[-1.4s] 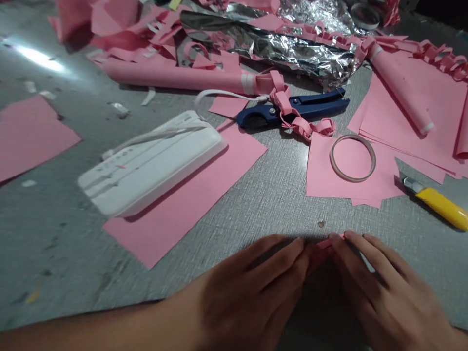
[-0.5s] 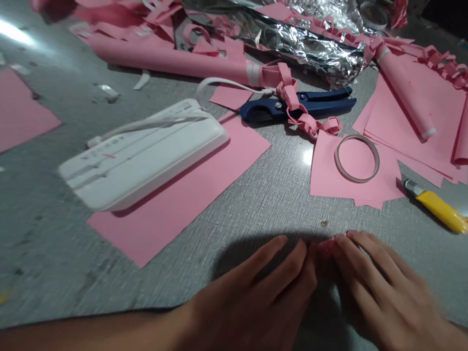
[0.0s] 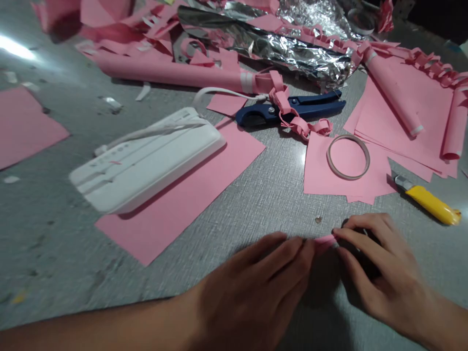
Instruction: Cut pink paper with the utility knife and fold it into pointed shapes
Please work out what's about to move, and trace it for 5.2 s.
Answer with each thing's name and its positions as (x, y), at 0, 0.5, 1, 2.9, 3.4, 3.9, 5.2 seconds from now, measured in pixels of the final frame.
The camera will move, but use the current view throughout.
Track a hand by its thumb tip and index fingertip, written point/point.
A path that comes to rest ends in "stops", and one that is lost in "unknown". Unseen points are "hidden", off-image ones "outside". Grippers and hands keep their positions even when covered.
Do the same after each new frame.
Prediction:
pointed folded pink paper: (323, 242) (324, 243) (332, 238) hidden hidden hidden (317, 244)
left hand: (300, 283)/(318, 255) (303, 276)/(317, 258) (302, 292)/(327, 263) unknown
right hand: (348, 246)/(333, 235) (350, 258)/(332, 243) (380, 237)/(356, 232) unknown

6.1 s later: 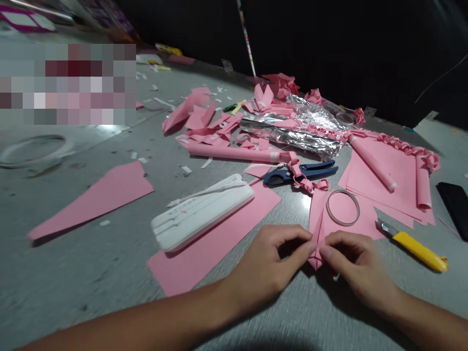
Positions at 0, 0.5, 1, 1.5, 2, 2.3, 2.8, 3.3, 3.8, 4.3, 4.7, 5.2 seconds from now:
pointed folded pink paper: (317, 248) (317, 248) (327, 232) (330, 237) (333, 238) (331, 241) (330, 242) (332, 245) (331, 247) (331, 247) (330, 248) (325, 231)
left hand: (318, 244)/(317, 263) (320, 245)/(318, 262) (323, 248)/(324, 262) (324, 256)/(319, 272) (322, 257)/(319, 275) (316, 241)/(314, 262) (318, 246)/(316, 263) (320, 247)/(322, 267) (320, 249)/(321, 266) (319, 248)/(323, 266) (318, 248)/(322, 265) (313, 229)/(308, 241)
right hand: (314, 248)/(315, 265) (310, 256)/(319, 269) (317, 246)/(315, 254) (314, 255)/(314, 256) (317, 248)/(319, 260) (314, 253)/(312, 258) (313, 254)/(313, 263) (321, 243)/(316, 258) (324, 240)/(318, 259) (328, 238)/(322, 252) (328, 236)/(319, 251) (334, 230)/(320, 230)

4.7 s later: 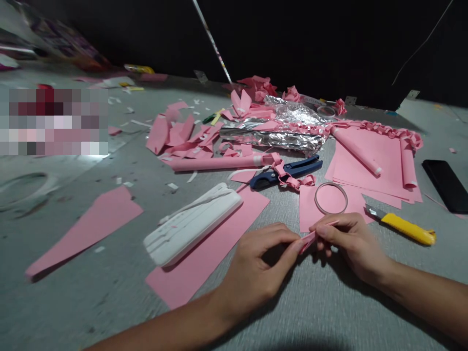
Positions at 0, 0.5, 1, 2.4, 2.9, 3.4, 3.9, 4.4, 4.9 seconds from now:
pointed folded pink paper: (310, 238) (305, 221) (280, 215) (272, 217) stops
small pink paper square: hidden hidden hidden (331, 259) (327, 262) (328, 261) (326, 262) (346, 316) (331, 285)
left hand: (305, 239)/(310, 255) (298, 222)/(297, 235) (283, 217)/(279, 212) (343, 327)/(339, 281) (317, 295)/(330, 301) (317, 289)/(331, 293) (324, 295)/(329, 298) (343, 263)/(325, 268) (331, 257)/(325, 266)
right hand: (312, 227)/(307, 242) (318, 220)/(309, 223) (316, 237)/(310, 237) (353, 284)/(334, 279) (348, 299)/(332, 289) (359, 262)/(356, 257) (351, 293)/(352, 251) (341, 275)/(337, 249) (326, 258)/(323, 250)

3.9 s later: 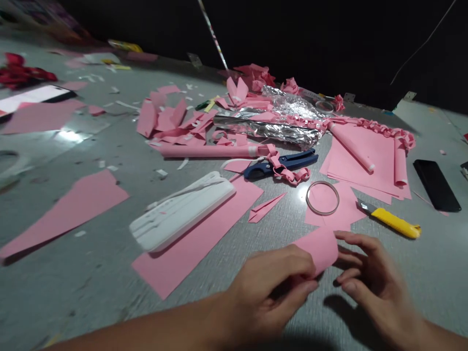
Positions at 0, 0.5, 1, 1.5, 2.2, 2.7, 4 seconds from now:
small pink paper square: (316, 253) (332, 303) (319, 275) (320, 277) (320, 276) (321, 278) (320, 260)
left hand: (312, 283)/(317, 285) (331, 252)/(314, 258) (321, 248)/(314, 257) (317, 250)/(314, 260) (316, 249)/(315, 264) (317, 248)/(316, 263) (321, 233)/(314, 240)
right hand: (338, 281)/(342, 243) (329, 265)/(327, 241) (316, 250)/(313, 242) (314, 247)/(315, 252) (314, 249)/(318, 256) (313, 247)/(318, 256) (329, 231)/(320, 248)

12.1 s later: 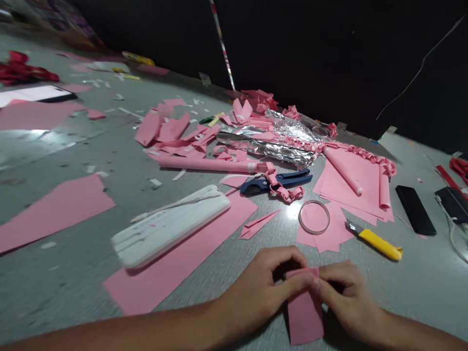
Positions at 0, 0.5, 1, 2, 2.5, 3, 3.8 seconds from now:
small pink paper square: (304, 305) (296, 289) (300, 264) (301, 274) (306, 281) (303, 288) (278, 290)
left hand: (315, 276)/(307, 287) (298, 244)/(291, 264) (284, 230)/(286, 247) (311, 278)/(299, 287) (318, 318)/(315, 275) (304, 256)/(307, 259) (278, 254)/(269, 267)
right hand: (305, 279)/(323, 309) (301, 284)/(319, 313) (312, 267)/(308, 298) (312, 277)/(306, 258) (316, 265)/(311, 284) (310, 275)/(319, 298) (293, 307)/(281, 290)

